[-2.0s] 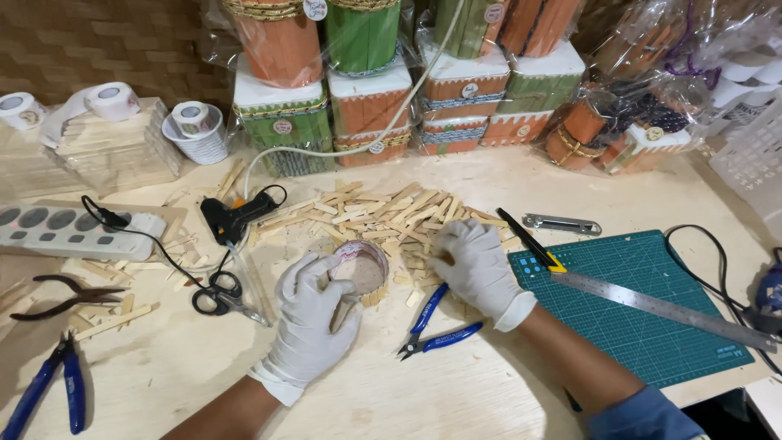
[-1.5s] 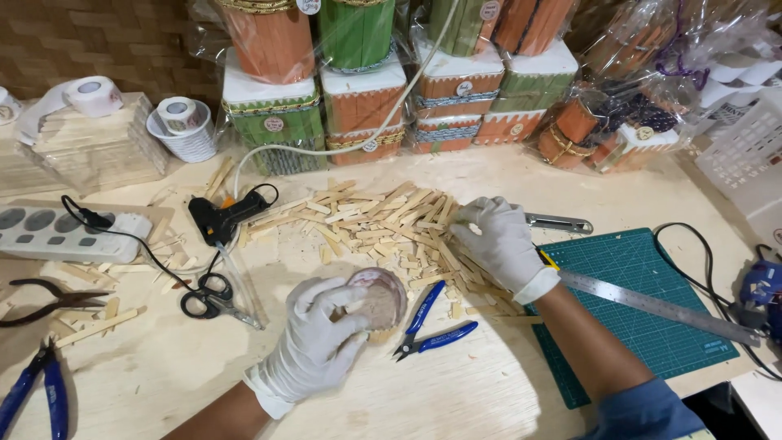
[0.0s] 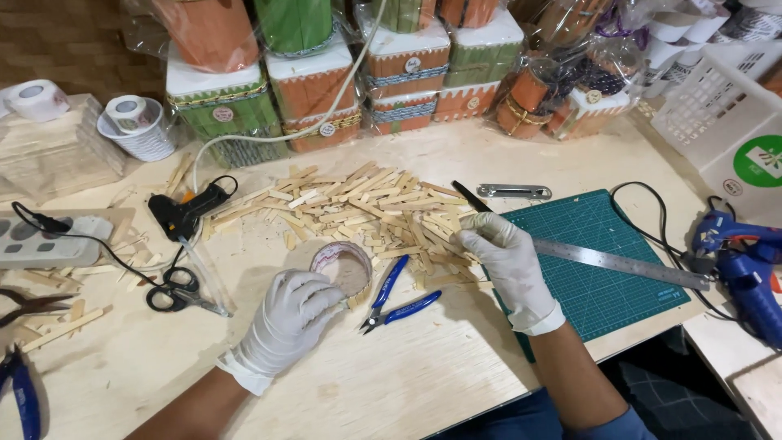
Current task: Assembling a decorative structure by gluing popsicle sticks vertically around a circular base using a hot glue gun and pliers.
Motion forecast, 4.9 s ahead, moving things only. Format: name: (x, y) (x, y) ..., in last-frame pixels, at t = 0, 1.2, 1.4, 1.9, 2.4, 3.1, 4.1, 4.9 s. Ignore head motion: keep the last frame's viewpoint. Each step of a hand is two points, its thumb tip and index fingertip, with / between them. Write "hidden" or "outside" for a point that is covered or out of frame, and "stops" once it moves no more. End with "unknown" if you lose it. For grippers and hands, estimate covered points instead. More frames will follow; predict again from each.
round base partly covered with popsicle sticks: (341, 274) (384, 253) (384, 253) (386, 257) (385, 259) (385, 260) (383, 262) (361, 243)
wooden popsicle stick: (469, 235) (406, 269) (399, 272) (396, 273) (395, 274) (393, 275) (392, 276) (367, 262)
left hand: (338, 304)/(339, 295) (387, 269)/(384, 270) (390, 265)/(391, 262) (400, 279)/(397, 273) (395, 282)/(393, 278) (396, 277)/(398, 276) (404, 281)/(400, 280) (365, 266)/(360, 254)
right hand: (461, 234)/(460, 228) (419, 272)/(418, 262) (413, 277)/(416, 266) (410, 273)/(415, 264) (409, 274)/(420, 267) (407, 276)/(419, 270) (403, 280)/(412, 274) (399, 334)/(394, 277)

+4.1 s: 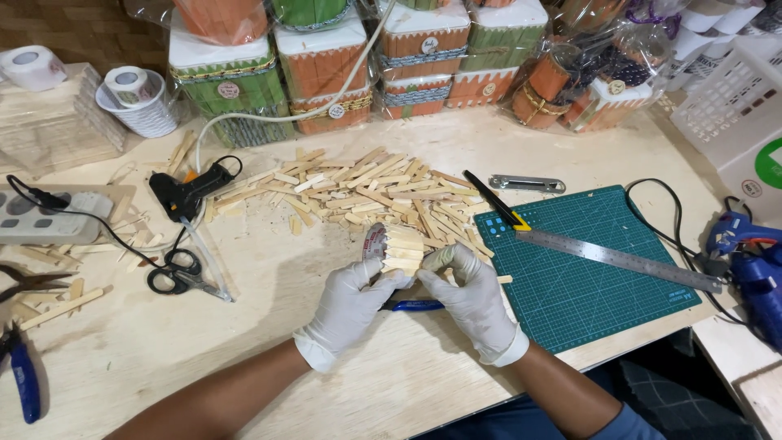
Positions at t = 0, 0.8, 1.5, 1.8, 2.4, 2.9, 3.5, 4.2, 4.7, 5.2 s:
round base partly covered with popsicle sticks: (393, 253) (372, 231) (379, 251) (382, 257) (385, 260) (388, 260) (392, 268) (395, 271) (387, 262) (386, 253)
blue-handled cutting pliers: (408, 302) (405, 302) (446, 320) (437, 316) (436, 316) (438, 319) (439, 324) (441, 325) (469, 307) (484, 272)
wooden popsicle stick: (402, 268) (377, 252) (389, 271) (388, 278) (392, 280) (395, 283) (399, 291) (403, 295) (402, 288) (427, 272)
left hand: (415, 274)/(410, 273) (375, 256)/(370, 243) (379, 280)/(394, 276) (383, 286)/(396, 275) (387, 291)/(399, 280) (390, 292)/(401, 278) (395, 303)/(403, 289) (397, 306)/(408, 293) (390, 296)/(400, 286) (391, 289)/(398, 276)
right hand: (414, 272)/(423, 267) (407, 327)/(403, 269) (442, 336)/(439, 306) (435, 333)/(428, 304) (432, 329)/(429, 309) (430, 329)/(422, 304) (424, 328)/(432, 324) (425, 324)/(434, 324) (441, 311)/(435, 301) (456, 276)/(453, 274)

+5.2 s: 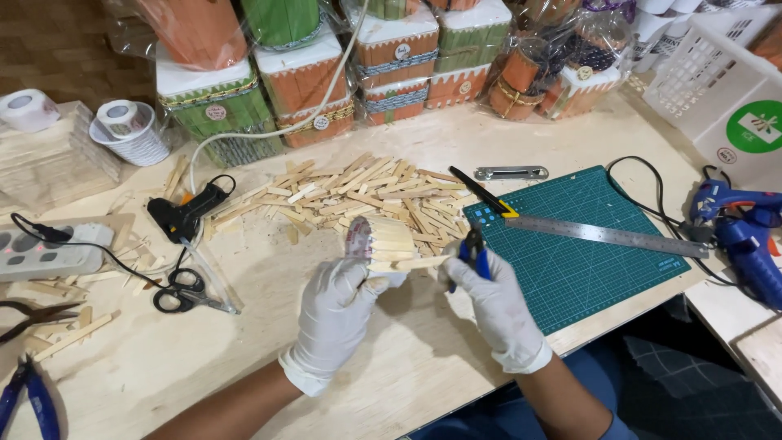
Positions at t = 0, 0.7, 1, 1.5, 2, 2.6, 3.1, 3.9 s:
round base partly covered with popsicle sticks: (380, 249) (382, 294) (374, 294) stops
blue-handled cutting pliers: (472, 254) (474, 210) (476, 240) (463, 225) (444, 247) (445, 249) stops
wooden popsicle stick: (420, 263) (426, 225) (425, 246) (405, 219) (406, 222) (408, 226) (411, 227) (415, 232)
left hand: (386, 280)/(392, 268) (396, 261)/(387, 255) (424, 230)/(432, 255) (404, 226)/(410, 225) (397, 233)/(405, 221) (405, 238)/(414, 226) stops
right hand: (448, 263)/(445, 261) (444, 221)/(445, 216) (440, 244)/(442, 233) (440, 231)/(452, 229) (434, 255)/(445, 252) (433, 255)/(448, 250) (424, 250)/(437, 243) (431, 255)/(434, 257)

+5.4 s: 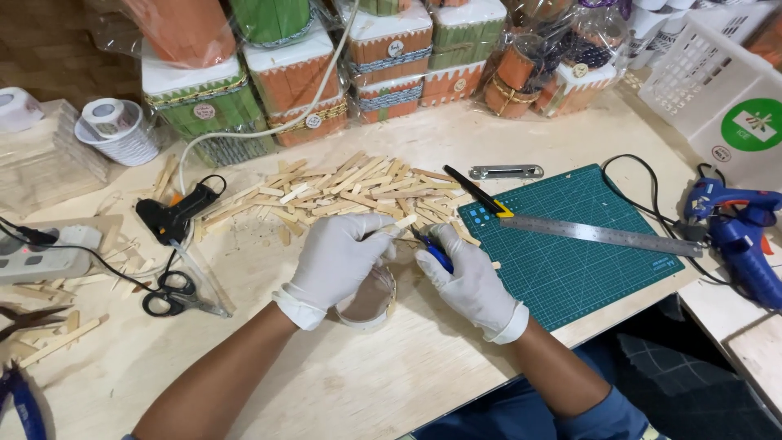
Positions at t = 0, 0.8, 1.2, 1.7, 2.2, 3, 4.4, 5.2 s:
blue-handled cutting pliers: (434, 251) (434, 277) (434, 277) (434, 277) (434, 277) (434, 277) (457, 265) (454, 267)
wooden popsicle stick: (398, 225) (413, 236) (423, 242) (425, 243) (424, 245) (415, 234) (421, 249) (423, 253)
left hand: (384, 240)/(396, 221) (400, 239)/(406, 222) (421, 256)/(426, 228) (418, 257)/(423, 248) (421, 254)/(421, 249) (407, 246)/(415, 243) (412, 262)/(414, 244) (413, 266)/(415, 248)
right hand: (419, 255)/(426, 242) (437, 232)/(426, 253) (440, 240)/(433, 238) (448, 234)/(442, 237) (438, 238)/(442, 244) (435, 236)/(442, 227) (463, 286)/(447, 291) (464, 278)/(456, 294)

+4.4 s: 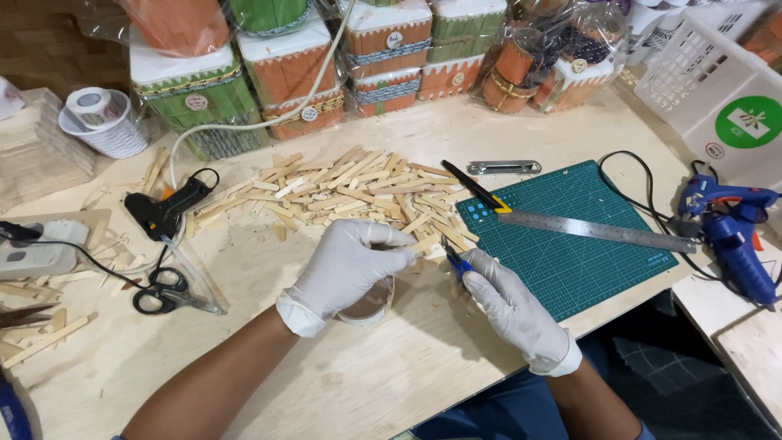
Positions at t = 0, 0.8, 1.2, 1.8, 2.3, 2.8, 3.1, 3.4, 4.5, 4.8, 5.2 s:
right hand: (465, 283)/(448, 288) (466, 275)/(457, 291) (472, 277)/(458, 298) (469, 278)/(459, 297) (462, 277)/(466, 291) (465, 279)/(443, 280) (467, 279)/(444, 281) (470, 280)/(451, 286) (465, 283)/(451, 293) (467, 281)/(454, 292) (468, 281)/(456, 297)

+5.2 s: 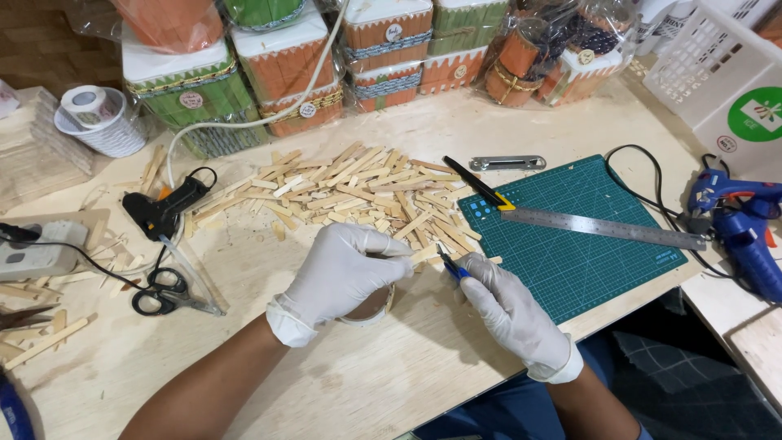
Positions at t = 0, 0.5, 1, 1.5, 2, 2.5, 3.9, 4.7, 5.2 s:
blue-handled cutting pliers: (455, 269) (458, 272) (454, 274) (456, 250) (445, 206) (463, 198) (455, 245) stops
wooden popsicle stick: (423, 254) (422, 255) (419, 255) (409, 253) (411, 212) (405, 194) hidden (340, 237) (301, 146)
black hot glue gun: (160, 208) (160, 208) (160, 208) (160, 208) (160, 208) (160, 208) (158, 208) (355, 77) (377, 132)
left hand: (404, 270)/(413, 253) (406, 270)/(413, 253) (404, 269)/(411, 254) (394, 266)/(401, 258) (422, 229)/(420, 210) (418, 205)/(408, 188) (299, 236)/(301, 226) (336, 242)/(337, 228) (298, 158)/(307, 144)
right hand: (468, 282)/(457, 298) (461, 281)/(461, 300) (453, 278)/(455, 302) (453, 257)/(440, 261) (419, 224)/(419, 224) (446, 205)/(441, 194) (209, 203)/(207, 179) (351, 132)/(360, 93) (353, 165)/(352, 151)

